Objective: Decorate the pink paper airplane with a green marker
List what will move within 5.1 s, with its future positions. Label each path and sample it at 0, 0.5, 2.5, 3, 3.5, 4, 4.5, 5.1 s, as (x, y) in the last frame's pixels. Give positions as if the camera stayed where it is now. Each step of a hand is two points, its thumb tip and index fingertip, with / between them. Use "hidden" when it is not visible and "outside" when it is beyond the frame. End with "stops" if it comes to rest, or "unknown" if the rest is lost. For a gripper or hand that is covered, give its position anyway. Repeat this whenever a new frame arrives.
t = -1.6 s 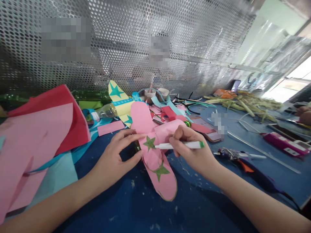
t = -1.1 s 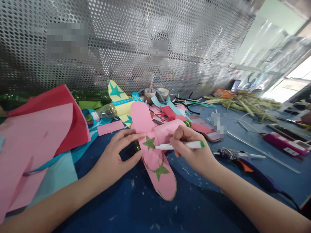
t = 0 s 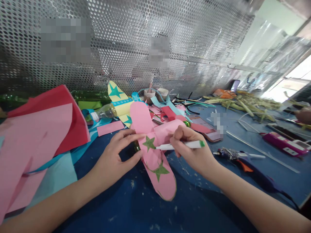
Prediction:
pink paper airplane: (156, 143) (156, 143) hidden (132, 113) (142, 115) (145, 115) stops
green marker with white barrel: (181, 146) (205, 124) (219, 126) (211, 123) (183, 132) (185, 132) (181, 124) (182, 121)
left hand: (140, 149)/(144, 137) (134, 150)/(134, 132) unknown
right hand: (170, 142)/(181, 146) (200, 112)/(197, 115) (202, 118)/(209, 115) (202, 112)/(201, 115) (166, 135)/(174, 127) (166, 136)/(176, 126) (176, 121)/(171, 123) (176, 118)/(163, 122)

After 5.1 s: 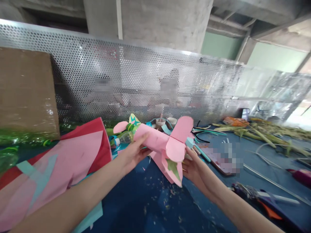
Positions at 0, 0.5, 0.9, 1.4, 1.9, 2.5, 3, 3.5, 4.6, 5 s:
pink paper airplane: (159, 142) (159, 144) (159, 144) (160, 144) (161, 151) (165, 156) (162, 157) (159, 161) (155, 174) (155, 175)
green marker with white barrel: (190, 150) (192, 151) (194, 153) (196, 155) (196, 154) (194, 160) (190, 158) (191, 157) (194, 177) (190, 177)
left hand: (149, 134)/(151, 135) (147, 136)/(150, 137) (145, 136)/(151, 138) (144, 140)/(148, 140) (151, 157)/(145, 163) (163, 162)/(157, 162) (159, 155)/(157, 157) (161, 170)/(158, 152) (164, 164)/(162, 159) (165, 166)/(163, 159)
right hand: (185, 147)/(175, 149) (183, 146)/(177, 149) (183, 149)/(180, 150) (183, 151)/(190, 153) (185, 151)/(192, 152) (180, 153)/(185, 156) (179, 153)/(183, 158) (178, 157)/(184, 155) (176, 168)/(183, 171) (174, 170)/(181, 174)

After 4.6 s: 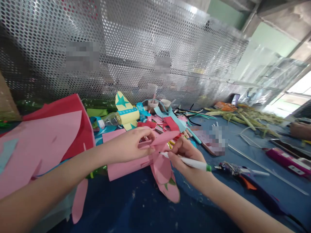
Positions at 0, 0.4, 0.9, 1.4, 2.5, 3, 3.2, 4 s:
green marker with white barrel: (187, 162) (182, 162) (185, 160) (189, 156) (184, 164) (184, 156) (183, 155) (187, 158)
right hand: (167, 153)/(175, 156) (165, 155)/(173, 159) (169, 153)/(177, 157) (173, 149)/(183, 154) (168, 157)/(177, 163) (168, 148)/(176, 153) (168, 148)/(175, 153) (175, 156)/(181, 157)

